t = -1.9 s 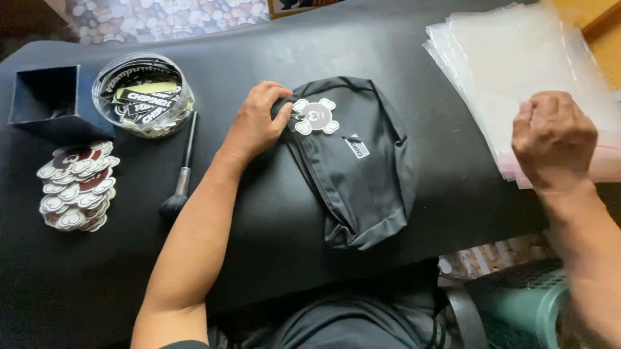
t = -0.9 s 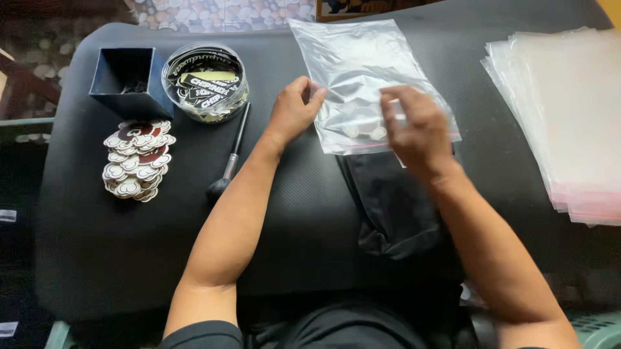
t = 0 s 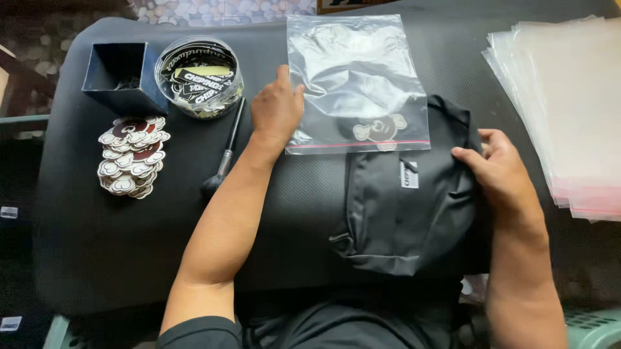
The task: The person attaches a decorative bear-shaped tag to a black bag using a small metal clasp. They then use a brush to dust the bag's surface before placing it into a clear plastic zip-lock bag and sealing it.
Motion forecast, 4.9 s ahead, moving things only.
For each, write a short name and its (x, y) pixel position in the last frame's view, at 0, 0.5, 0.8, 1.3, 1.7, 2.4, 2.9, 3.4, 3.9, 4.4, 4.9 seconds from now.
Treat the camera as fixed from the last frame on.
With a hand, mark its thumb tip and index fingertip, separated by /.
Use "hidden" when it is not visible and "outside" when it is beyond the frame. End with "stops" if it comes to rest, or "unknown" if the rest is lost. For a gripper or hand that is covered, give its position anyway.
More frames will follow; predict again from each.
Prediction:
black pouch with bear tag: (408, 184) (447, 188) (447, 188) (447, 190) (452, 192) (448, 191) (401, 192) (397, 186) (393, 171) (391, 172) (389, 151)
clear zip-lock bag: (354, 85) (353, 84) (354, 83) (352, 81) (343, 64) (365, 69) (387, 70) (389, 71) (379, 71) (386, 79) (380, 78)
left hand: (304, 90)/(289, 79) (369, 167)/(363, 139) (363, 141)/(355, 138) (363, 111)/(355, 107) (368, 73)/(363, 72) (402, 94)/(393, 96) (403, 113)/(399, 116) (397, 123)/(410, 117) (395, 126)/(404, 127) (343, 146)/(337, 140) (342, 143)/(338, 145)
right hand: (458, 151)/(471, 135) (500, 164)/(517, 142) (499, 165)/(517, 143) (496, 168)/(513, 150) (504, 181)/(530, 160) (499, 178)/(528, 156) (454, 155)/(458, 140) (444, 162)/(453, 131) (444, 140)/(468, 115) (435, 191)/(442, 160) (391, 241)/(380, 208)

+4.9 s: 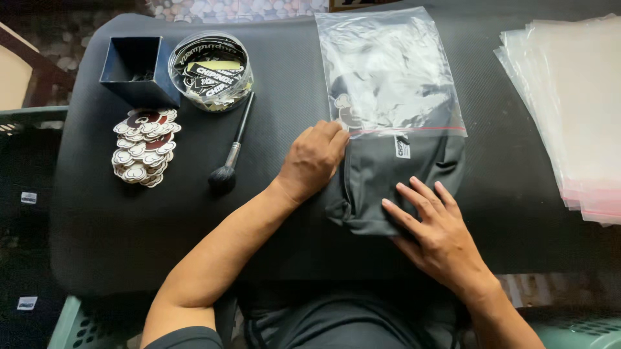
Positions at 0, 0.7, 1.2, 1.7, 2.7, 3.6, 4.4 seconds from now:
black pouch with bear tag: (394, 147) (381, 95) (380, 73) (379, 101) (383, 108) stops
clear zip-lock bag: (386, 74) (381, 69) (382, 69) (382, 99) (387, 105) (384, 111) (390, 110)
left hand: (347, 139)/(343, 141) (347, 140)/(346, 140) (347, 141)/(347, 141) (353, 168)/(344, 167) (331, 184)/(337, 176) (362, 165)/(360, 171) (353, 170)/(350, 171)
right hand: (394, 238)/(384, 204) (408, 158)/(411, 142) (401, 133)/(411, 106) (401, 156)/(411, 153) (457, 176)/(454, 168) (374, 160)/(376, 136) (232, 82)/(232, 69)

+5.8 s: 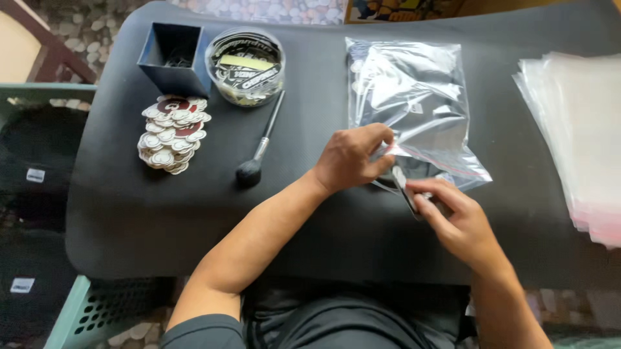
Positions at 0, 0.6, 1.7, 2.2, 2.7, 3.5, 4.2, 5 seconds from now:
black sticker with white lettering: (405, 190) (409, 176) (443, 127) stops
left hand: (393, 155)/(389, 145) (401, 165)/(398, 161) (351, 189)/(361, 184) (443, 205)/(449, 188) (475, 193)/(475, 191) (479, 187)/(474, 192) stops
right hand: (415, 199)/(406, 187) (411, 190)/(424, 167) (483, 187)/(484, 174) (480, 188)/(485, 173) (481, 188)/(491, 171) (483, 185)/(475, 195) (490, 181)/(481, 195) (482, 183)/(476, 196)

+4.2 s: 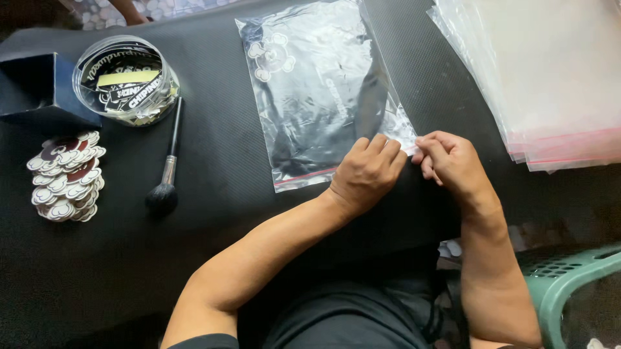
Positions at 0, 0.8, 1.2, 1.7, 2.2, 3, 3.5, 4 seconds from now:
right hand: (415, 139)/(411, 155) (410, 142)/(410, 156) (408, 147)/(410, 158) (404, 146)/(407, 161) (403, 145)/(407, 160) (406, 145)/(408, 157) (411, 158)/(418, 137) (399, 154)/(397, 144)

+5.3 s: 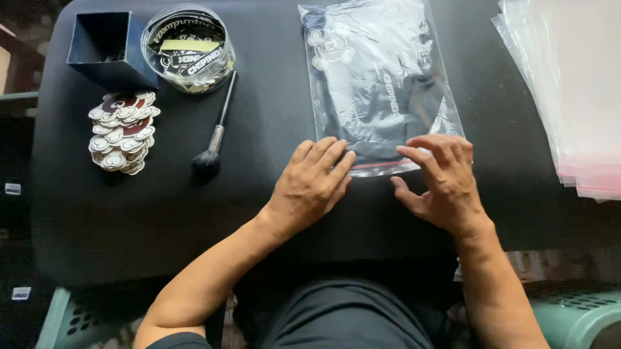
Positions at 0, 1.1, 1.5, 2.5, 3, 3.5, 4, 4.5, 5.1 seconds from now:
left hand: (353, 175)/(353, 153) (323, 178)/(330, 174) (321, 178)/(325, 180) (323, 189)/(322, 175) (322, 189)/(321, 174) (322, 190)/(319, 175) (318, 189)/(324, 176) (325, 189)/(327, 176) (327, 190)/(330, 176)
right hand: (399, 174)/(399, 150) (362, 166)/(353, 168) (366, 171)/(356, 173) (356, 179)/(341, 173) (356, 181)/(340, 176) (355, 181)/(339, 175) (355, 182)/(340, 176) (355, 181)/(341, 175) (365, 180)/(360, 166)

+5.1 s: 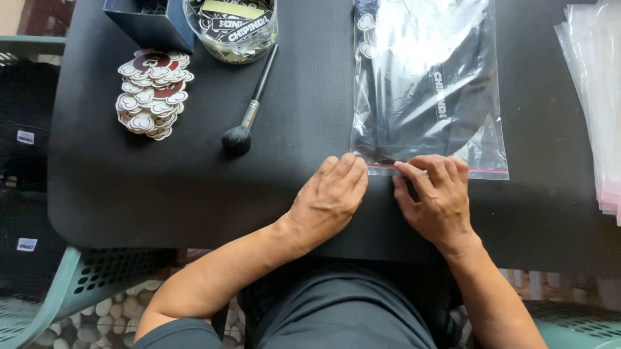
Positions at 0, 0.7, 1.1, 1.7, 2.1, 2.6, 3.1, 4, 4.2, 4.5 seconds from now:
left hand: (362, 183)/(366, 169) (365, 185)/(370, 168) (364, 185)/(371, 166) (363, 178)/(370, 163) (364, 179)/(370, 165) (362, 179)/(371, 164) (361, 177)/(367, 176) (368, 180)/(374, 173) (370, 179)/(374, 169) (373, 181)/(383, 165)
right hand: (399, 178)/(398, 163) (420, 176)/(418, 159) (431, 177)/(427, 160) (437, 171)/(440, 164) (435, 166)/(429, 167) stops

